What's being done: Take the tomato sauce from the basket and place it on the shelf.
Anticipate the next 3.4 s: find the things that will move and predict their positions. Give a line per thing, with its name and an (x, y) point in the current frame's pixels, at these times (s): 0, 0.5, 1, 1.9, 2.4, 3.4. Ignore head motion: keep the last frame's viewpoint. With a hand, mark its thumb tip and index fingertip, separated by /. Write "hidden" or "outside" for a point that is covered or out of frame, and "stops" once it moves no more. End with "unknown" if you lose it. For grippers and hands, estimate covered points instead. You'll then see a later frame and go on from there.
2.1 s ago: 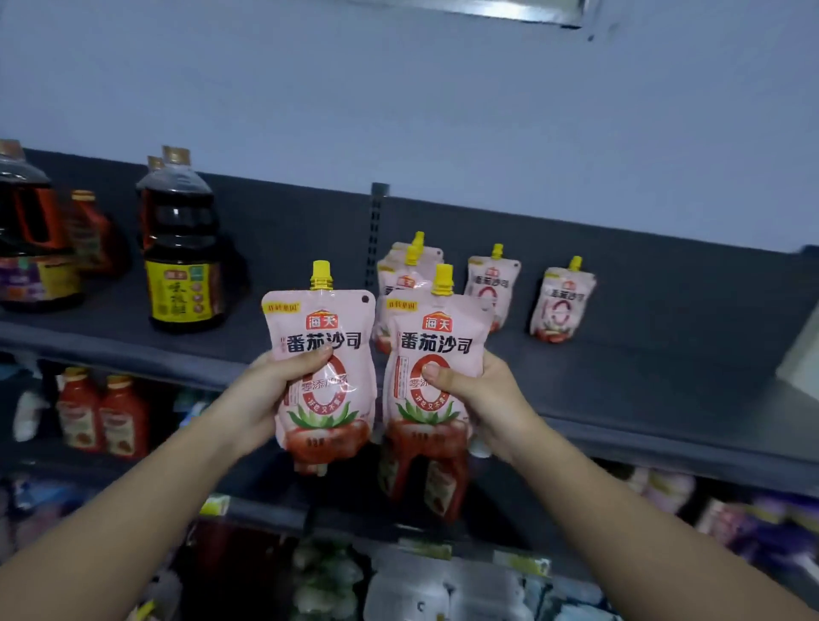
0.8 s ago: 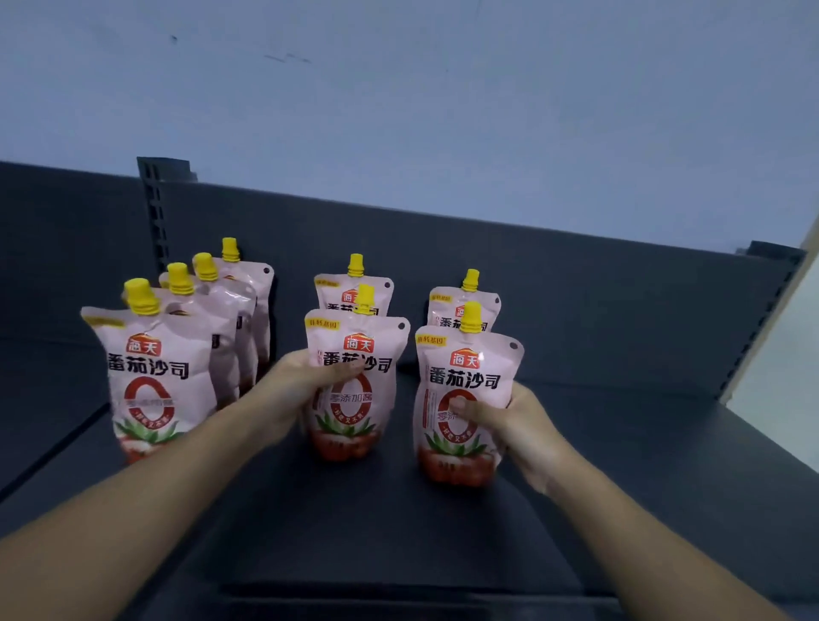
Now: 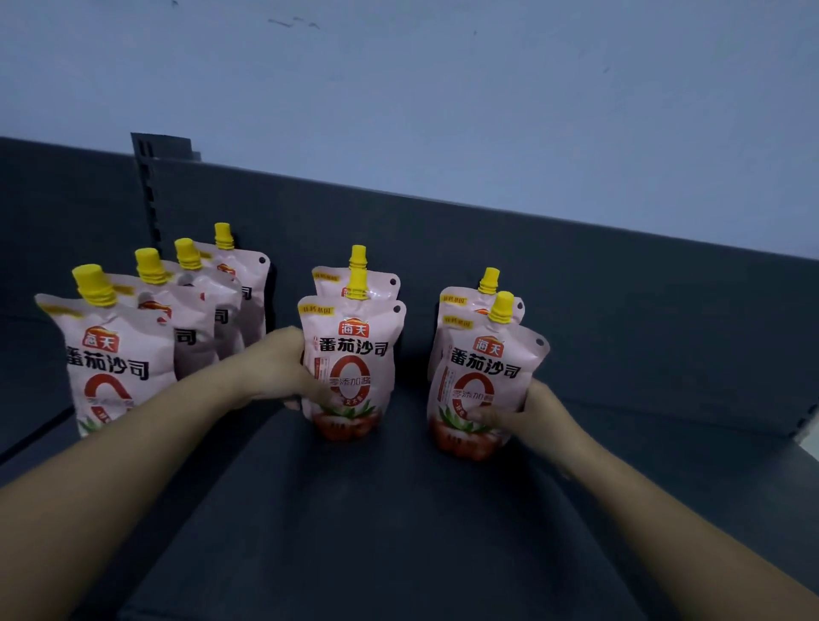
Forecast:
pink tomato sauce pouch: (348, 368) (347, 347) (347, 348) (329, 363) (329, 363) hidden
pink tomato sauce pouch: (481, 388) (475, 366) (475, 366) (471, 369) (471, 369) hidden
left hand: (337, 406)/(346, 376) (333, 383)/(336, 339) (335, 395)/(322, 352) (276, 475)/(279, 430) outside unknown
right hand: (467, 415)/(467, 381) (462, 389)/(470, 365) (460, 407)/(475, 376) (427, 428)/(455, 384) outside/(129, 562) unknown

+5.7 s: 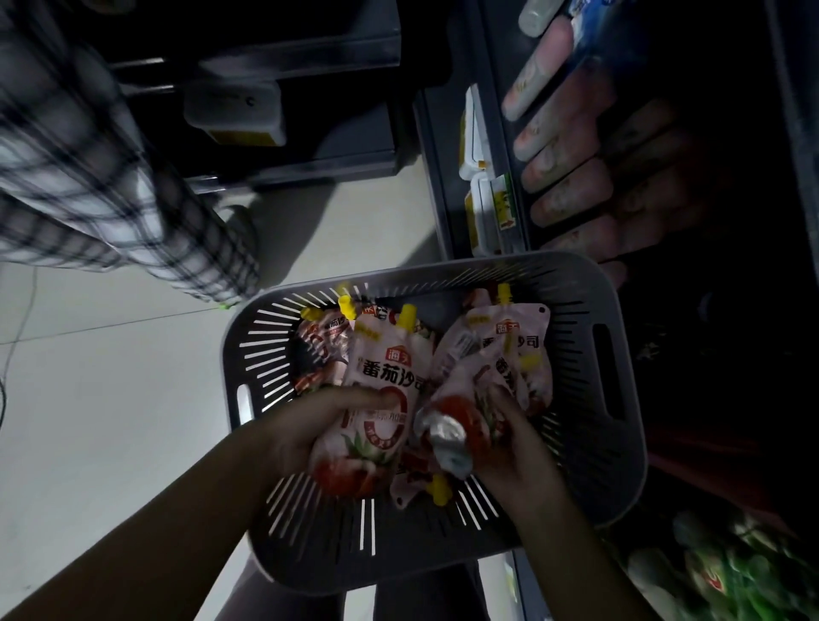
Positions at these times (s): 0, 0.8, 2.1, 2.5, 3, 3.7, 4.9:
pink tomato sauce pouch: (375, 403) (407, 424) hidden hidden hidden hidden hidden
pink tomato sauce pouch: (470, 403) (533, 402) hidden hidden hidden hidden hidden
left hand: (406, 423)/(412, 412) (450, 477)/(441, 416) unknown
right hand: (477, 382)/(452, 376) (529, 405)/(512, 367) unknown

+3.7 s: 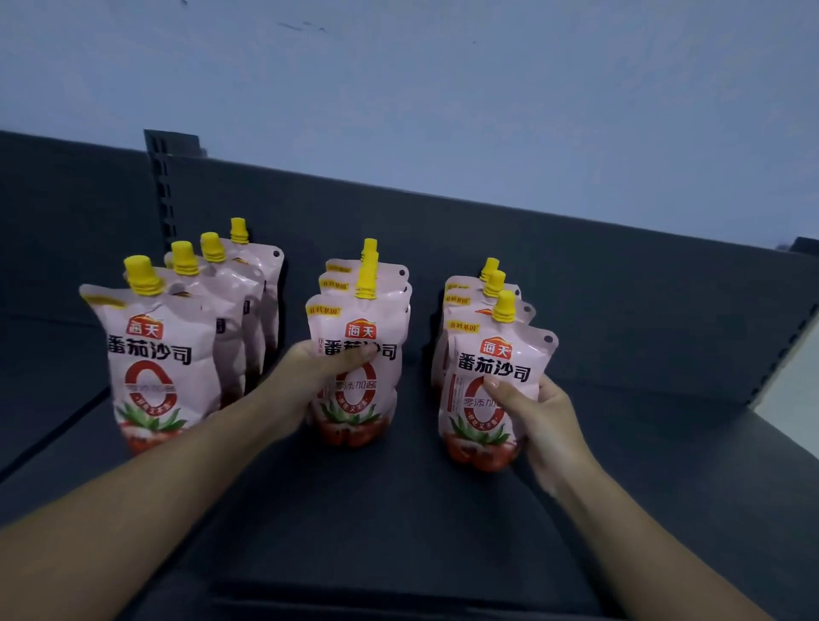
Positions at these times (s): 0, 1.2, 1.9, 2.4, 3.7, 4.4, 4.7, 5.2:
pink tomato sauce pouch: (354, 369) (364, 341) stops
pink tomato sauce pouch: (490, 392) (478, 360) stops
left hand: (385, 354)/(380, 344) (331, 439)/(312, 389) outside unknown
right hand: (482, 380)/(482, 366) (487, 433)/(522, 426) (212, 583)/(202, 522) unknown

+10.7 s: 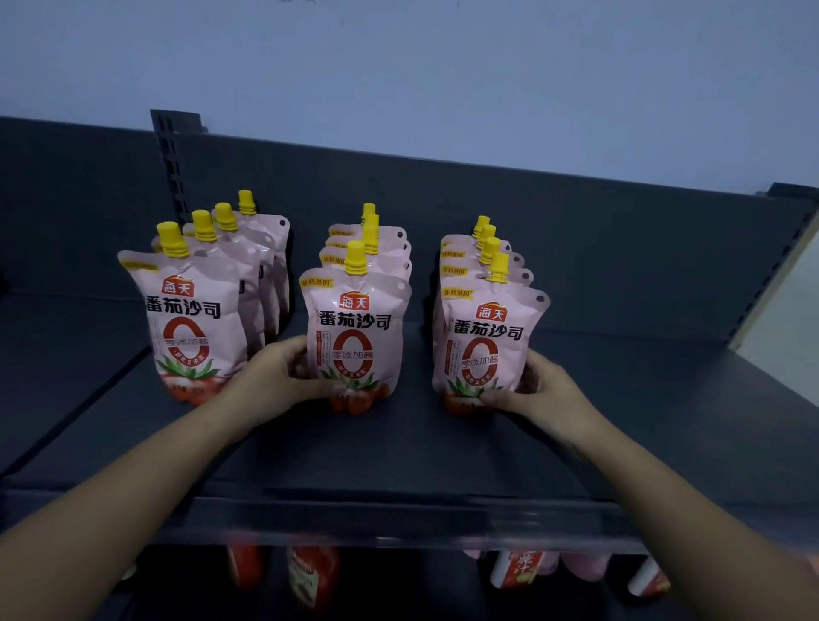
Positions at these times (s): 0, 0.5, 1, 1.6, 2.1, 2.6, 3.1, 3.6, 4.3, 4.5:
left hand: (344, 388)/(346, 349) (283, 408)/(280, 387) outside unknown
right hand: (481, 402)/(484, 358) (526, 375)/(526, 372) (299, 545)/(278, 534) outside outside outside outside outside outside outside

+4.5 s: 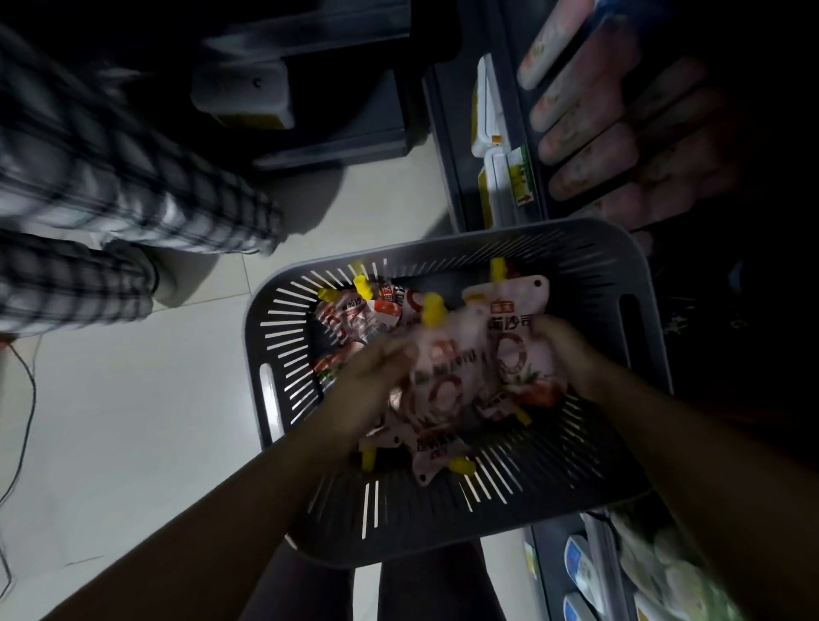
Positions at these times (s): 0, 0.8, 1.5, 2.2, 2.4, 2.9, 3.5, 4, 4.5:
pink tomato sauce pouch: (443, 378) (416, 380) (473, 381) hidden hidden hidden hidden hidden hidden
pink tomato sauce pouch: (516, 342) (489, 363) (598, 371) hidden hidden hidden hidden hidden hidden
left hand: (417, 347)/(431, 355) (429, 335)/(432, 351) (429, 258)/(471, 320) unknown
right hand: (513, 326)/(492, 325) (477, 361)/(472, 353) (578, 374)/(555, 348) unknown

